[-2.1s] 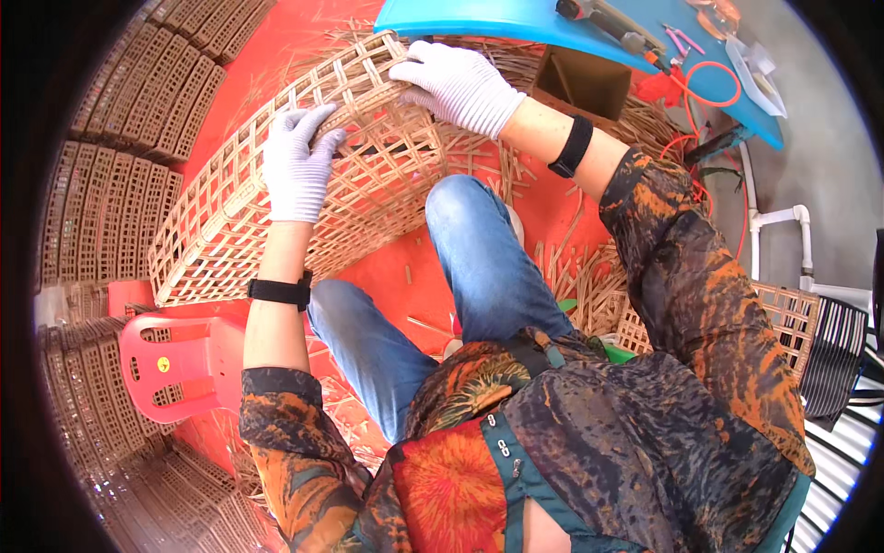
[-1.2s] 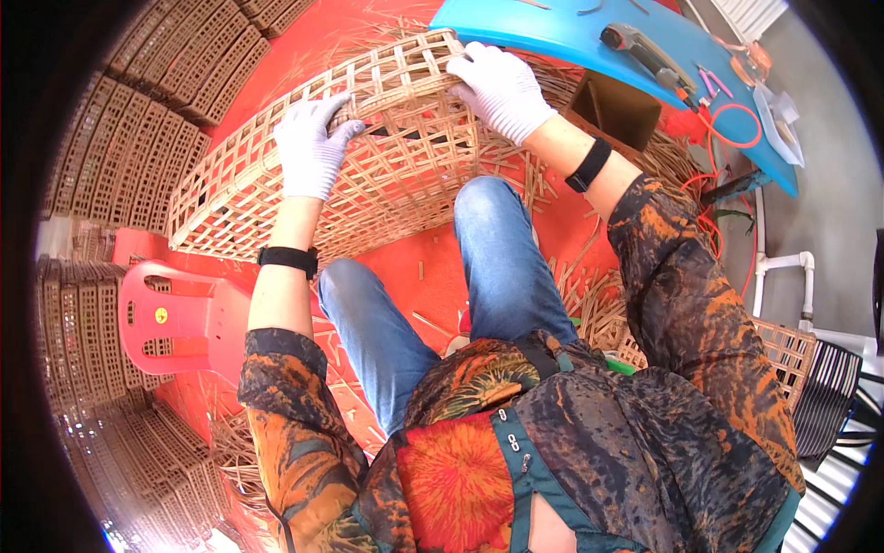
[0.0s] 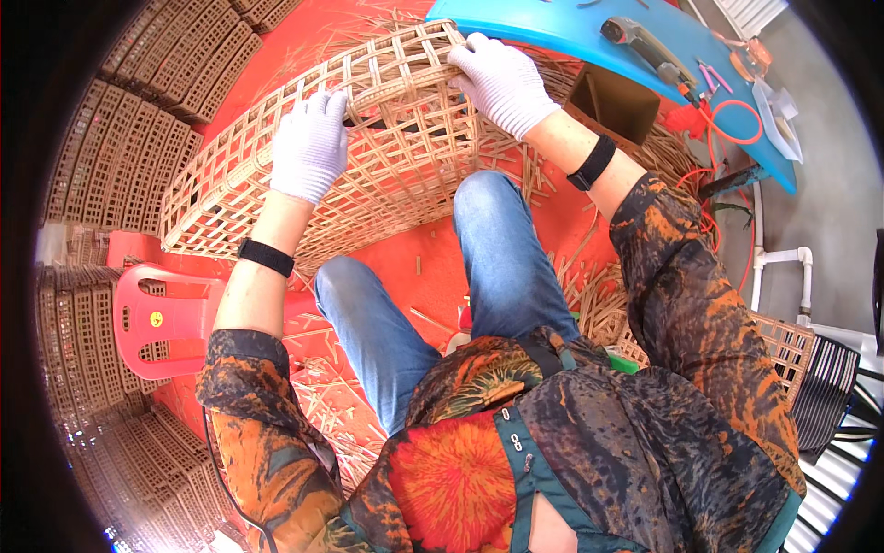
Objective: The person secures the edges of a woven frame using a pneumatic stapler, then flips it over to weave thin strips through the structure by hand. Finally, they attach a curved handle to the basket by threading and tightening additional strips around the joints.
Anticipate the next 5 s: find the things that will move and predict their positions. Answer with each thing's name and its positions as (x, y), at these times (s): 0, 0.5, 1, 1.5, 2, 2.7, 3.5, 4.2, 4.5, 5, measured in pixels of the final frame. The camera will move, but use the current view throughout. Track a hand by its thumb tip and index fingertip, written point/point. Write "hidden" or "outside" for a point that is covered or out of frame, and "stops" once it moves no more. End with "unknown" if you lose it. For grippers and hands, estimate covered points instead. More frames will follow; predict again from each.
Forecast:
woven rectangular basket frame: (348, 152) (349, 151) (344, 152) (345, 151) (349, 148) (364, 140) (334, 133) (321, 150) (314, 155) (306, 158)
gray pneumatic stapler: (646, 51) (646, 51) (646, 51) (646, 51) (646, 51) (646, 51) (660, 39) (543, 110) (455, 153) (441, 156)
left hand: (339, 124)/(344, 91) (337, 122)/(333, 101) (332, 115)/(329, 99) (343, 106)/(341, 91) (343, 102)/(339, 85) (317, 126)/(316, 105) (304, 137)/(301, 119) (335, 114)/(323, 94) (333, 119)/(321, 95) (329, 123)/(326, 96)
right hand: (454, 81)/(457, 63) (451, 77)/(452, 58) (444, 68)/(440, 51) (366, 90)/(366, 79) (373, 90)/(377, 78) (623, 37)/(626, 33) (665, 57)/(677, 43) (549, 152)/(550, 94) (494, 183)/(466, 123) (475, 182)/(448, 128)

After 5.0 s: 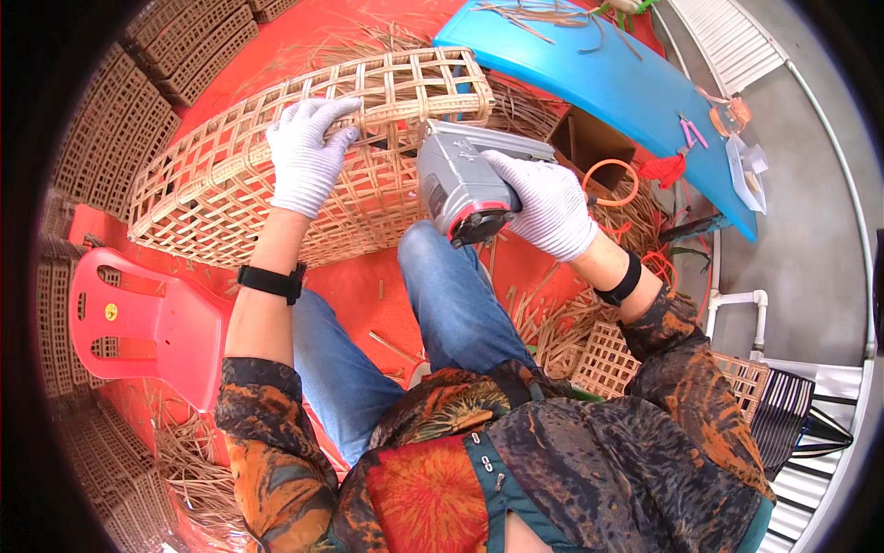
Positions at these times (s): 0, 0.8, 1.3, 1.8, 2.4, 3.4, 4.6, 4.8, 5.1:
woven rectangular basket frame: (325, 163) (313, 164) (310, 165) (310, 166) (313, 169) (315, 165) (298, 175) (290, 174) (289, 178)
gray pneumatic stapler: (472, 180) (437, 180) (425, 178) (424, 175) (426, 170) (439, 49) (435, 56) (440, 62) (441, 89)
left hand: (353, 132)/(356, 105) (347, 141)/(345, 110) (352, 139)/(348, 111) (353, 136)/(349, 111) (351, 134)/(347, 107) (371, 154)/(355, 137) (361, 137)/(356, 140) (281, 154)/(260, 131) (244, 179)/(227, 149)
right hand: (494, 205)/(483, 157) (460, 205)/(449, 156) (450, 204)/(436, 156) (445, 199)/(437, 154) (449, 193)/(436, 154) (451, 70)/(468, 38) (456, 79)/(468, 51) (459, 81)/(468, 52) (459, 112)/(457, 68)

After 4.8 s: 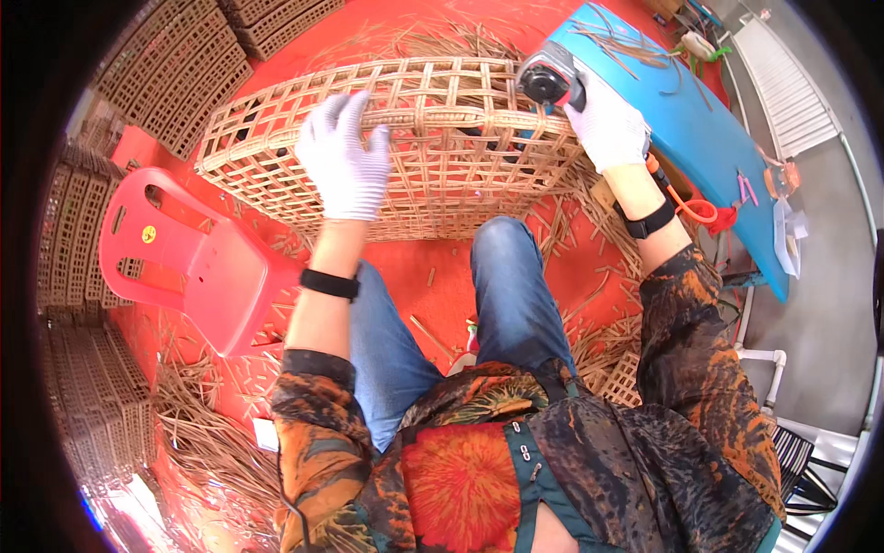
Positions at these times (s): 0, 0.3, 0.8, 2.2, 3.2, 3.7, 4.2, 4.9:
woven rectangular basket frame: (394, 149) (389, 152) (366, 157) (347, 148) (355, 145) (360, 143) (359, 155) (363, 163)
gray pneumatic stapler: (552, 79) (553, 109) (544, 124) (356, 176) (358, 170) (350, 167) (415, 150) (524, 161)
left hand: (387, 128)/(371, 99) (339, 141)/(329, 108) (311, 148)/(304, 116) (335, 129)/(318, 97) (325, 123)/(324, 92) (337, 120)/(324, 90) (323, 140)/(319, 114) (241, 161)/(239, 140)
right hand: (567, 102)/(580, 77) (572, 136)/(579, 95) (573, 156)/(581, 104) (395, 197)/(382, 150) (403, 191)/(385, 145) (390, 186)/(380, 146) (436, 189)/(437, 136) (529, 209)/(537, 189)

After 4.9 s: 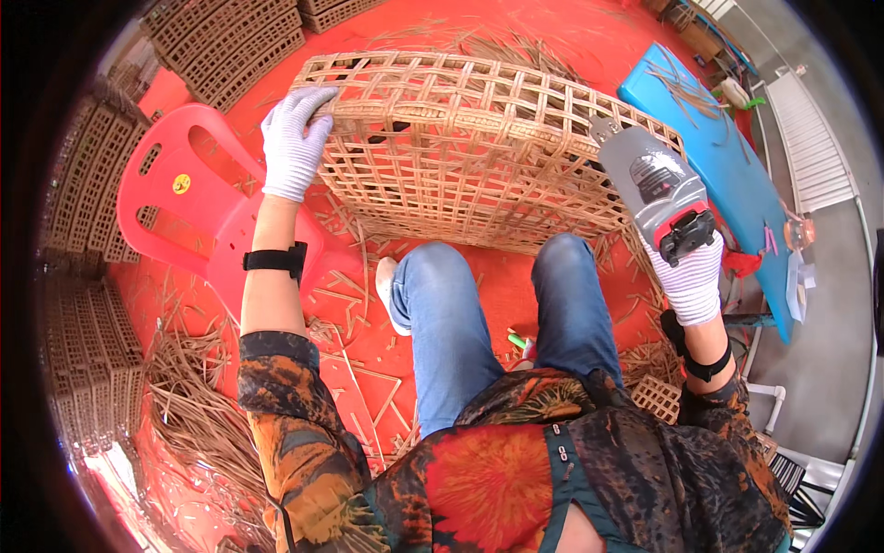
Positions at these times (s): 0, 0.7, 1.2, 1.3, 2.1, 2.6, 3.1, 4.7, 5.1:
woven rectangular basket frame: (470, 152) (490, 160) (540, 156) (544, 156) (541, 153) (537, 165) (506, 176) (430, 161) (418, 158)
gray pneumatic stapler: (656, 191) (718, 230) (747, 239) (746, 233) (740, 203) (754, 227) (754, 227) hidden hidden
left hand: (331, 116)/(334, 92) (358, 128)/(355, 90) (482, 147)/(477, 97) (479, 145)/(479, 95) (469, 139)/(474, 95) (459, 135)/(475, 91) (400, 240)/(400, 229) (301, 135)/(289, 118) (302, 134)/(288, 114)
right hand: (646, 232)/(657, 216) (696, 256)/(709, 242) (739, 250)/(751, 246) (742, 245)/(751, 244) (733, 207)/(748, 208) (676, 165)/(678, 143) (614, 158)/(626, 128) (313, 104)/(294, 101) (299, 101)/(294, 100)

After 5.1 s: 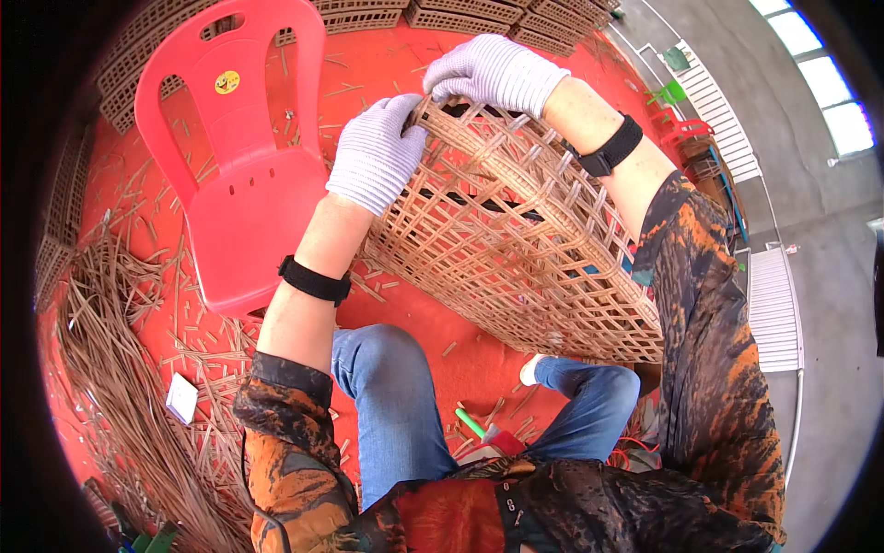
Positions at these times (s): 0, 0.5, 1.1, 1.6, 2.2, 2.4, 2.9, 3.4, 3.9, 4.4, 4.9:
woven rectangular basket frame: (518, 235) (513, 238) (507, 247) (506, 239) (509, 229) (509, 231) (504, 235) stops
left hand: (413, 128)/(412, 96) (404, 167)/(397, 136) (403, 174)/(399, 153) (418, 171)/(406, 150) (417, 163)/(410, 152) (420, 164)/(413, 151) (417, 166)/(412, 157) (412, 201)/(396, 179) (411, 194)/(397, 181) (402, 208)/(392, 192) (401, 213)/(388, 199)
right hand: (437, 93)/(428, 86) (408, 120)/(405, 91) (411, 125)/(415, 121) (440, 132)/(437, 125) (440, 128)/(440, 118) (444, 125)/(448, 123) (439, 157)/(427, 145) (439, 140)/(444, 138) (421, 165)/(424, 164) stops

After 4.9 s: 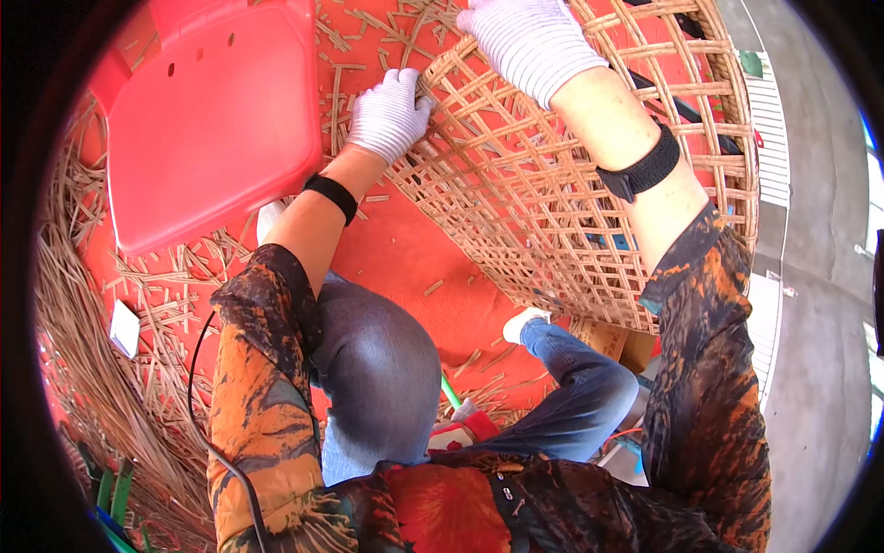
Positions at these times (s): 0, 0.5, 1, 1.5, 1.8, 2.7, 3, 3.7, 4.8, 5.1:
woven rectangular basket frame: (559, 169) (558, 166) (559, 172) (556, 178) (560, 182) (558, 192) (556, 195) (558, 203) (624, 199) (625, 261)
left hand: (422, 99)/(408, 77) (424, 90)/(417, 77) (403, 117)/(396, 95) (399, 111)/(395, 96) (386, 125)/(387, 104) (373, 141)/(364, 127) (369, 140)/(362, 126) (366, 145)/(360, 135) (424, 56)/(425, 29) (390, 68)/(398, 37)
right hand: (484, 30)/(486, 31) (464, 50)/(469, 50) (459, 53)/(463, 52) (463, 50)/(466, 49) (465, 52)/(468, 52) (441, 58)/(445, 56) (432, 61)/(434, 54) (426, 67)/(428, 59) (742, 251)/(778, 228) (703, 328)/(731, 301)

